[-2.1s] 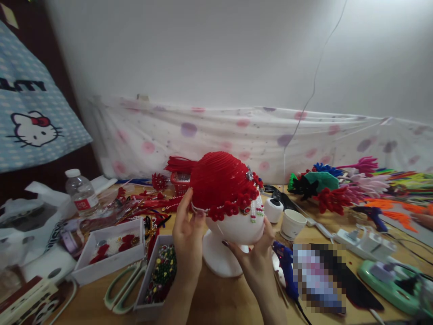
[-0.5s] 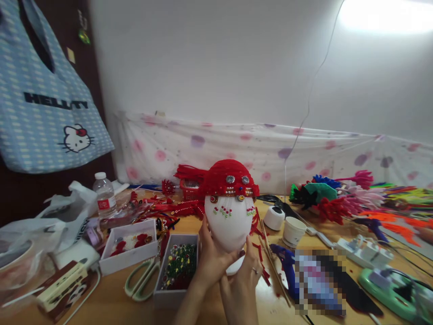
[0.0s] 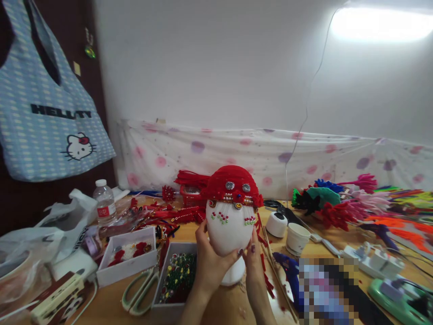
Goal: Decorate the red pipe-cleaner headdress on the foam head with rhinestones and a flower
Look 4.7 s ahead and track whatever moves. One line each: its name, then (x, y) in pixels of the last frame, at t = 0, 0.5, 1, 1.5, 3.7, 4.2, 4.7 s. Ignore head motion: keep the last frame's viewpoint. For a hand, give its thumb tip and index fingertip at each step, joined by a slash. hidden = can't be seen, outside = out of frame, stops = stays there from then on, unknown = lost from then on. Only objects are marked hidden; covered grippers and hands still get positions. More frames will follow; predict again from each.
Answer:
white foam head with red headdress: (231, 213) (228, 209) (231, 214) (229, 213) (236, 205) stops
right hand: (251, 246)/(254, 225) (227, 260)/(242, 240) (292, 282)/(317, 295) (285, 263)/(288, 273) unknown

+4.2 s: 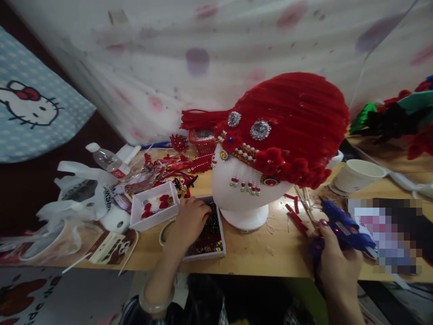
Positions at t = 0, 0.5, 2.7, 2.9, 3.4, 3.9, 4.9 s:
blue hot glue gun: hidden (335, 229) (328, 230) (328, 230) (330, 231) (329, 231) (342, 237)
left hand: (205, 214)/(211, 216) (204, 209)/(208, 211) (249, 171)/(269, 168) (252, 167)/(278, 161) (247, 161)/(278, 158) (262, 149)/(298, 104) (273, 144)/(308, 101)

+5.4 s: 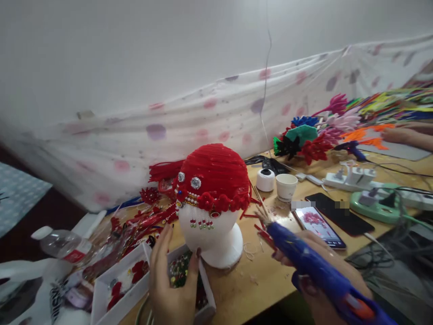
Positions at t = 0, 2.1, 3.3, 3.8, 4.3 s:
blue hot glue gun: hidden (285, 243) (276, 243) stops
small red rhinestone bead: hidden hidden (187, 266) (210, 253) (224, 204)
left hand: (192, 251)/(168, 228) (187, 270)/(192, 268) (190, 267)/(188, 265) (205, 252)/(210, 254) (204, 215)/(226, 208)

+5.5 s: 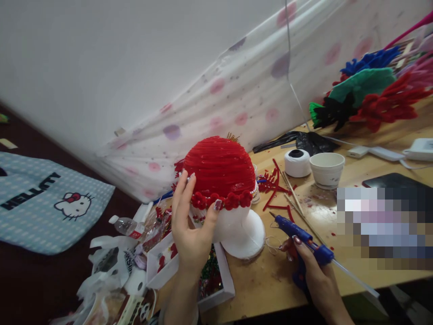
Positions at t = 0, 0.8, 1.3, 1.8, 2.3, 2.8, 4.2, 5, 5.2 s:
blue hot glue gun: (304, 243) (304, 241) (311, 248) (296, 253) (269, 262) (270, 262) (310, 249) (316, 250) (315, 249)
left hand: (213, 201)/(193, 175) (209, 198)/(193, 175) (186, 224)/(154, 210) (211, 225)/(192, 207) (206, 224)/(192, 203) (206, 224)/(191, 202) (210, 258)/(214, 259) (189, 246)/(192, 241) (184, 238)/(184, 240)
right hand: (293, 239)/(284, 245) (294, 237)/(286, 250) (295, 240)/(291, 251) unknown

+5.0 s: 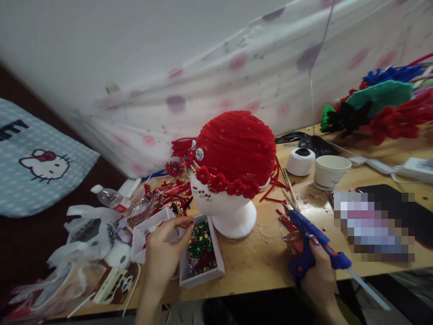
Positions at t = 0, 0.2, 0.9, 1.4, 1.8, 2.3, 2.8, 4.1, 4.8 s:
blue hot glue gun: (315, 242) (313, 241) (311, 241) (309, 239) (308, 239) (308, 238) (306, 238) (347, 271) (306, 248)
small red rhinestone bead: (192, 221) (198, 216) (227, 217) (237, 192) (237, 186) hidden hidden hidden hidden
left hand: (188, 225)/(191, 221) (194, 217)/(196, 218) (224, 216)/(226, 216) (224, 197)/(237, 196) (228, 193)/(239, 190) (230, 191)/(230, 178) (230, 188)/(230, 180) (175, 239)/(179, 235) (196, 248)/(203, 246)
right hand: (306, 232)/(294, 239) (306, 231)/(294, 236) (305, 231)/(289, 238) (302, 232)/(286, 237) (300, 233)/(286, 238) (300, 233)/(285, 237) (297, 232)/(284, 236) (316, 261)/(302, 259) (282, 236)/(283, 247)

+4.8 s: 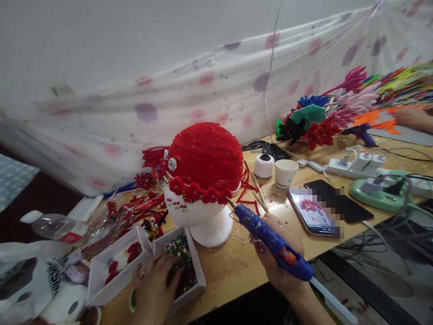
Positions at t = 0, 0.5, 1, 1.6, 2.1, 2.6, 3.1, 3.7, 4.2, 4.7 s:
blue hot glue gun: (272, 242) (272, 242) (295, 257) (268, 238) (272, 237) (269, 235) (270, 239) (267, 236) stops
small red rhinestone bead: hidden hidden hidden hidden (172, 258) (195, 260) (211, 245) (227, 195) (225, 190) hidden
left hand: (174, 266)/(181, 262) (174, 267)/(181, 262) (151, 253)/(161, 247) (184, 255)/(189, 261) (167, 258)/(165, 250) (186, 263)/(193, 266) (203, 247)/(210, 252) (214, 205)/(230, 201) (214, 200)/(229, 195) (217, 201)/(225, 188)
right hand: (253, 235)/(254, 245) (252, 234)/(255, 246) (299, 255)/(275, 269) (270, 229)/(260, 243) (270, 228)/(261, 237) (266, 227)/(258, 237) (265, 228)/(256, 240) (262, 229)/(253, 245) stops

